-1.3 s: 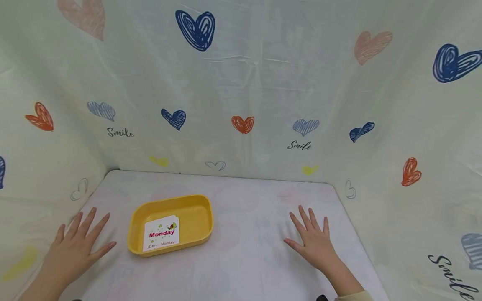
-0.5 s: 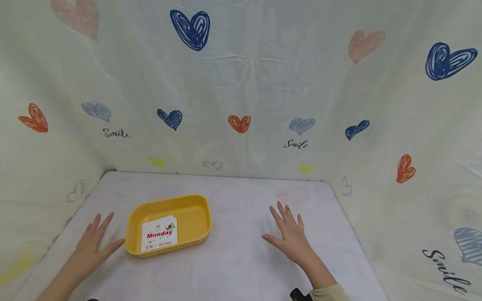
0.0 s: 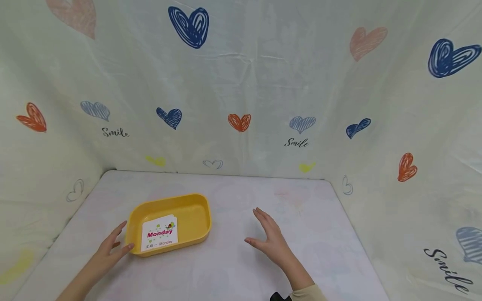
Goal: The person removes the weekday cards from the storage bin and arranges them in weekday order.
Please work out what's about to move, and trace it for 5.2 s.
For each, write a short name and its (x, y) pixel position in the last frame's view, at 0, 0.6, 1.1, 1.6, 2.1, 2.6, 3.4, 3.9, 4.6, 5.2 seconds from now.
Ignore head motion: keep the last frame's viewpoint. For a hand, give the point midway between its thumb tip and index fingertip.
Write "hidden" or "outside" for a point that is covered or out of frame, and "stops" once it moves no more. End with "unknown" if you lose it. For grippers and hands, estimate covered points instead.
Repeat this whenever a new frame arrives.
yellow plastic storage bin: (169, 223) (169, 223) (171, 221) (179, 212) (186, 206) (188, 205) (188, 206) stops
white Monday card: (160, 233) (160, 233) (162, 231) (170, 222) (177, 216) (177, 215) stops
left hand: (125, 233) (132, 238) (133, 235) (143, 226) (152, 220) (154, 219) (155, 224) stops
right hand: (247, 226) (235, 230) (219, 226) (210, 220) (200, 214) (192, 212) (189, 208) (187, 211) stops

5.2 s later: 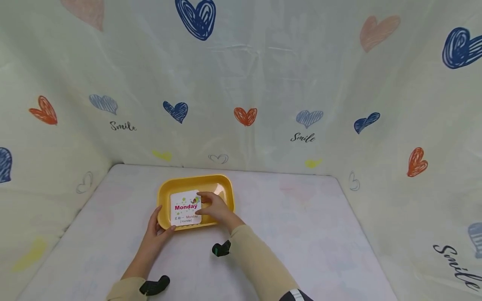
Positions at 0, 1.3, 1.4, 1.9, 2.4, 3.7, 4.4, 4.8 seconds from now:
white Monday card: (186, 207) (185, 206) (186, 206) (186, 205) (191, 203) (227, 191) (253, 191) (257, 192)
right hand: (191, 204) (191, 209) (191, 208) (194, 205) (198, 201) (236, 195) (262, 195) (266, 197)

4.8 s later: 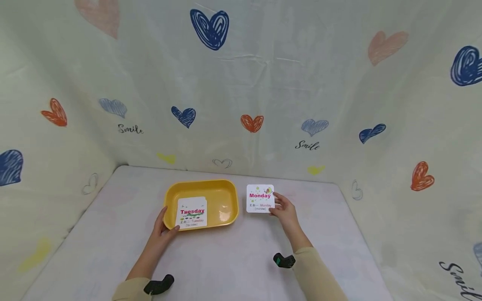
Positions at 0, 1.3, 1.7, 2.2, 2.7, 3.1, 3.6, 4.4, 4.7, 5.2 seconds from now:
right hand: (270, 203) (265, 207) (265, 207) (264, 208) (263, 208) (256, 205) (231, 204) (204, 203) (199, 207) (198, 210)

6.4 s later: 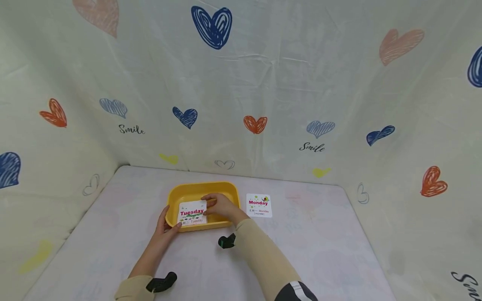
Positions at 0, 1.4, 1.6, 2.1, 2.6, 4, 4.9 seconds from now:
white Tuesday card: (192, 213) (193, 209) (197, 207) (213, 203) (236, 201) (286, 204) (289, 206)
right hand: (198, 209) (199, 209) (202, 208) (219, 203) (243, 202) (295, 206) (297, 209)

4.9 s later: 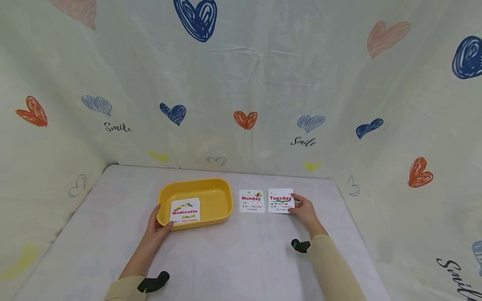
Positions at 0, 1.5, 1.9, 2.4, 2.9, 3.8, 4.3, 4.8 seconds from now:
right hand: (289, 204) (288, 207) (287, 207) (287, 208) (277, 197) (226, 202) (206, 204) (197, 207)

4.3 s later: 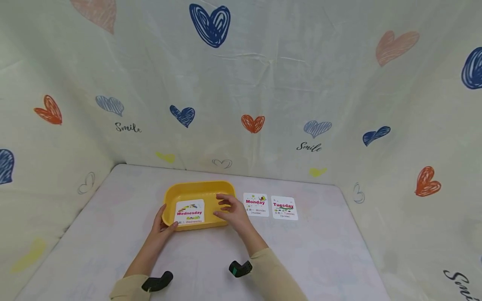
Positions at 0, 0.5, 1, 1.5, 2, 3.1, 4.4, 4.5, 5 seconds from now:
right hand: (212, 205) (202, 208) (195, 209) (195, 209) (194, 210) (196, 206) (194, 214) (194, 214) (196, 211)

